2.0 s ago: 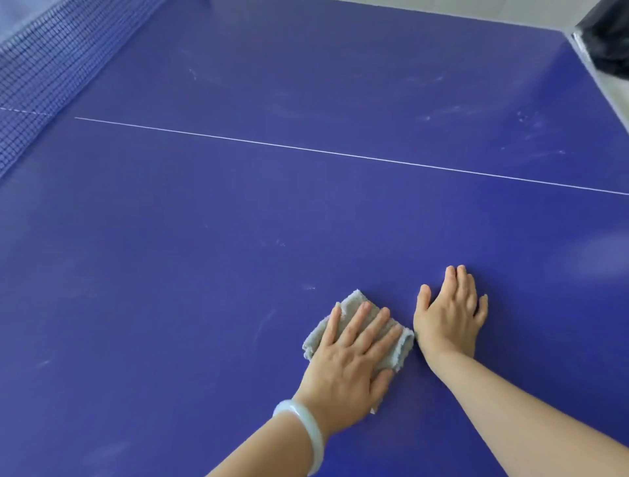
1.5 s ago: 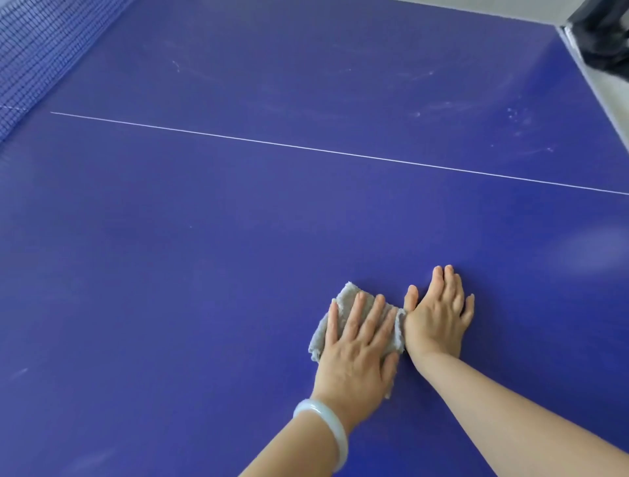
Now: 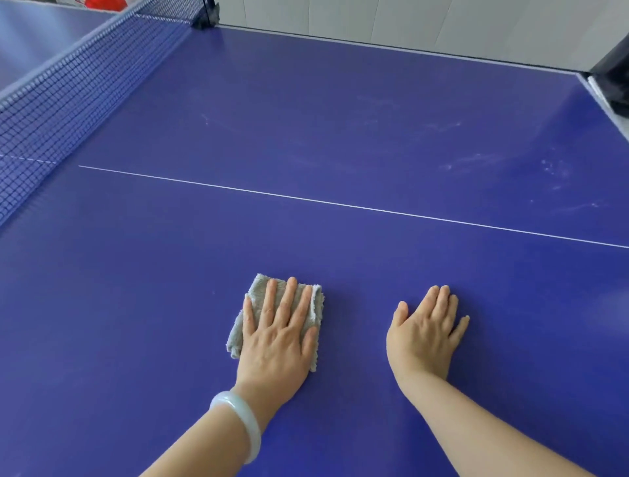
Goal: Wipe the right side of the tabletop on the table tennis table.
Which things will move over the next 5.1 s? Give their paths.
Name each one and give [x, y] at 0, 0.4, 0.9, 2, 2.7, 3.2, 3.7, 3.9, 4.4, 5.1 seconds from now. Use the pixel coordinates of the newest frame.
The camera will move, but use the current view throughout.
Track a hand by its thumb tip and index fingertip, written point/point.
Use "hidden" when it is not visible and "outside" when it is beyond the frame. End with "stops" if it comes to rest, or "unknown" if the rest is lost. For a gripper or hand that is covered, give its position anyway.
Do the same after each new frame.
folded grey cleaning cloth: [278, 322] [281, 251] [341, 237] [319, 305] [213, 324] [271, 429] [202, 409] outside outside outside
left hand: [310, 325]/[307, 286] [306, 250]/[306, 220] [363, 241]/[369, 216] [346, 313]/[347, 280] [243, 317]/[237, 283] [300, 435]/[301, 385] [239, 399]/[228, 353] outside/[343, 453] outside/[195, 437] outside
right hand: [406, 306]/[442, 291] [402, 306]/[438, 290] [401, 304]/[426, 280] [401, 306]/[415, 281] [393, 305]/[419, 281] [393, 306]/[416, 282] [385, 422]/[403, 381] [382, 422]/[400, 380] [378, 426]/[401, 382] [371, 434]/[397, 386]

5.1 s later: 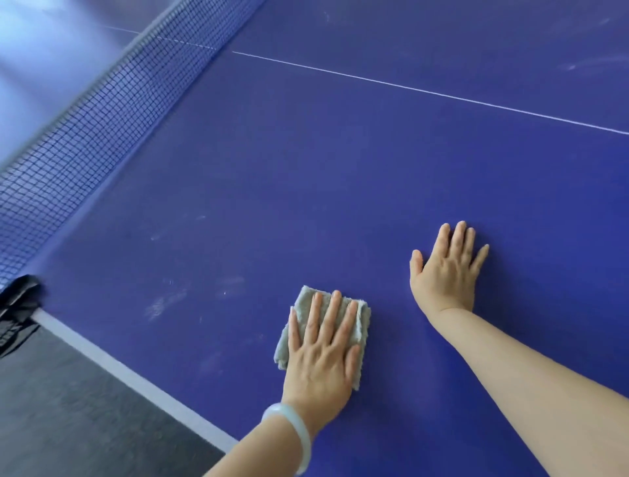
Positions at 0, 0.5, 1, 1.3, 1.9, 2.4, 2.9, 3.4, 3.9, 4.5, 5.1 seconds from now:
folded grey cleaning cloth: [324, 336] [299, 318] [307, 385] [211, 305] [196, 350] [188, 351] [179, 346] [219, 356] [223, 314] [145, 254] [126, 311]
left hand: [351, 345]/[349, 306] [320, 330]/[330, 297] [328, 407]/[341, 366] [230, 303]/[233, 270] [217, 354]/[221, 317] [210, 362]/[220, 326] [195, 355]/[209, 322] [239, 374]/[250, 335] [240, 326]/[251, 292] [165, 250]/[168, 223] [148, 318]/[154, 286]
right hand: [420, 255]/[451, 230] [371, 342]/[395, 314] [373, 339]/[397, 311] [372, 341]/[397, 313] [371, 339]/[396, 311] [372, 342]/[396, 315] [293, 285]/[321, 265] [293, 286]/[322, 265] [292, 286]/[322, 264] [292, 294]/[320, 270] [229, 226]/[254, 203]

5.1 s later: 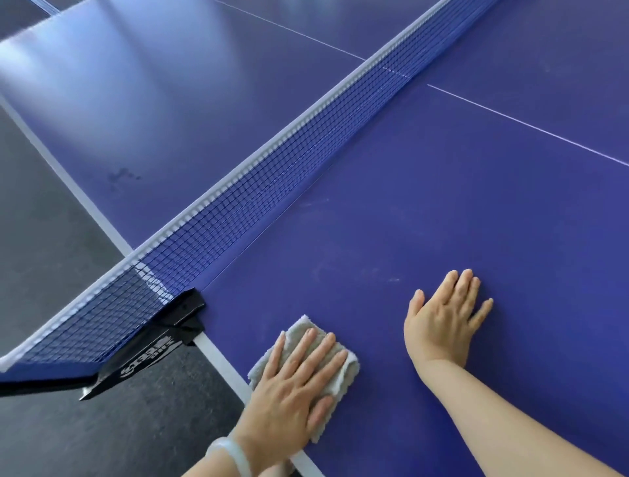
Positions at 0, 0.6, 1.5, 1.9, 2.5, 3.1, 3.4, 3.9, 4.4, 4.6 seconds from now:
folded grey cleaning cloth: [304, 374] [338, 346] [326, 235] [319, 223] [325, 198] [335, 194] [336, 193] [463, 283] [458, 253] [403, 203]
left hand: [327, 391]/[337, 351] [359, 358]/[367, 320] [349, 230]/[339, 202] [342, 220]/[342, 196] [347, 193]/[342, 171] [359, 192]/[357, 169] [359, 194]/[358, 169] [490, 304]/[505, 275] [478, 268]/[493, 241] [420, 212]/[433, 187]
right hand: [422, 297]/[459, 278] [424, 298]/[461, 278] [426, 297]/[459, 280] [426, 293]/[458, 281] [425, 295]/[459, 284] [429, 283]/[455, 284] [526, 285]/[561, 267] [549, 250]/[586, 242] [548, 250]/[588, 242] [547, 255]/[588, 247]

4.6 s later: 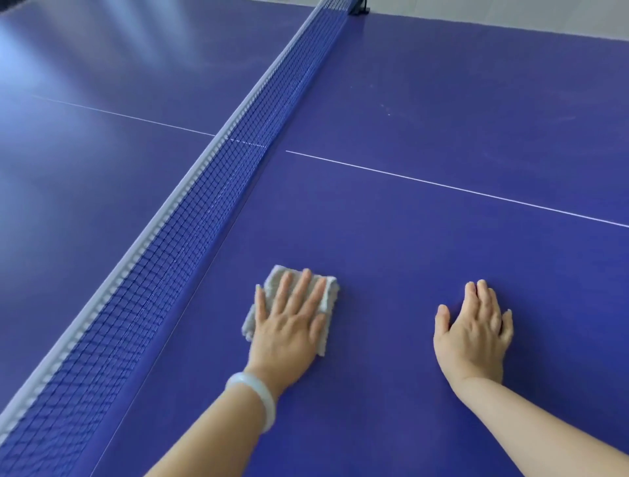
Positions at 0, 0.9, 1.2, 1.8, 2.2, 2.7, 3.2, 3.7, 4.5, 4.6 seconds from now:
folded grey cleaning cloth: [292, 309] [313, 240] [312, 239] [403, 236] [367, 216] [322, 190] [323, 267] [338, 346] [295, 402] [295, 403]
left hand: [313, 312]/[317, 279] [336, 238]/[334, 212] [335, 239]/[334, 212] [424, 247]/[436, 218] [392, 225]/[400, 200] [344, 190]/[342, 165] [343, 265]/[344, 237] [361, 359]/[365, 319] [327, 412]/[329, 363] [326, 410]/[329, 361]
right hand: [448, 312]/[477, 292] [445, 308]/[472, 292] [484, 280]/[505, 260] [466, 247]/[507, 241] [458, 252]/[501, 244] [457, 249]/[494, 235] [458, 245]/[489, 235] [443, 251]/[481, 235] [447, 264]/[472, 246] [428, 304]/[447, 277]

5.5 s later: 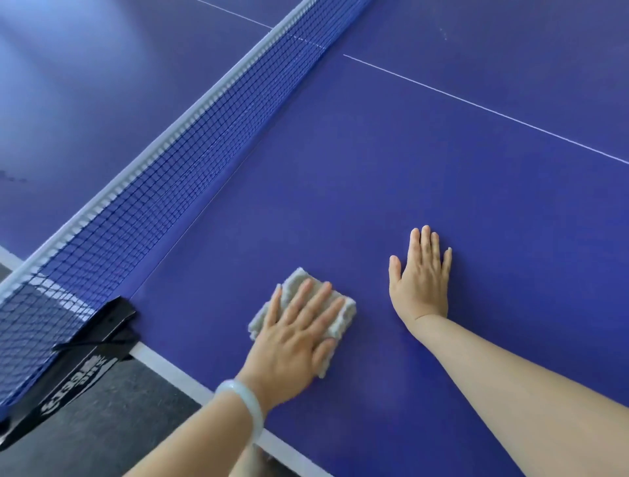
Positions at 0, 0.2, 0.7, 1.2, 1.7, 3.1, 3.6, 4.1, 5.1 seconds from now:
folded grey cleaning cloth: [303, 319] [196, 297] [281, 342] [188, 338] [208, 246] [316, 139] [351, 95] [341, 74] [365, 193]
left hand: [325, 335]/[333, 298] [218, 287]/[199, 259] [251, 329]/[251, 290] [131, 309]/[125, 282] [176, 303]/[156, 271] [256, 178]/[252, 151] [257, 178]/[253, 153] [257, 179]/[253, 155] [257, 184]/[252, 157]
right hand: [397, 257]/[421, 232] [396, 258]/[420, 231] [395, 263]/[409, 238] [177, 367]/[156, 329] [203, 261]/[198, 233] [309, 152]/[304, 125] [340, 103]/[350, 82] [323, 80]/[331, 61] [350, 211]/[355, 182]

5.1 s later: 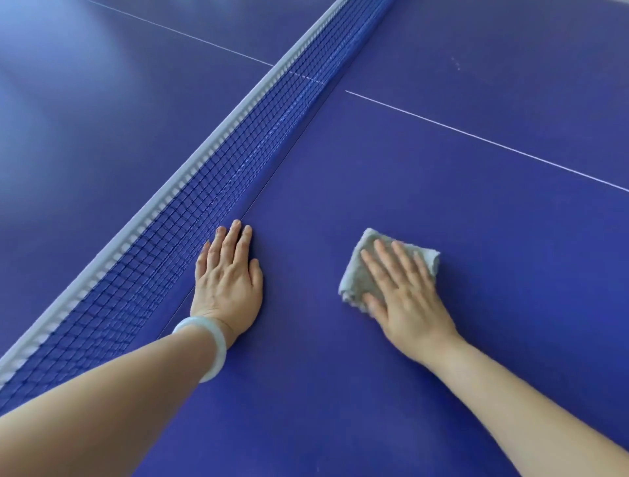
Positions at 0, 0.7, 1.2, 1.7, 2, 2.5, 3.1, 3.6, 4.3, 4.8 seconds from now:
folded grey cleaning cloth: [387, 273] [429, 351] [533, 476] outside outside outside outside outside [579, 435] outside
left hand: [250, 260]/[243, 225] [254, 305]/[264, 272] [269, 344]/[275, 303] [269, 346]/[275, 305] [269, 346]/[274, 307] [448, 432]/[459, 383] [485, 412]/[490, 364] [488, 414]/[494, 365] [516, 376]/[515, 347] [529, 319]/[525, 279]
right hand: [369, 293]/[372, 252] [402, 358]/[426, 318] [487, 457]/[533, 431] outside outside outside outside outside [546, 455]/[550, 398] outside

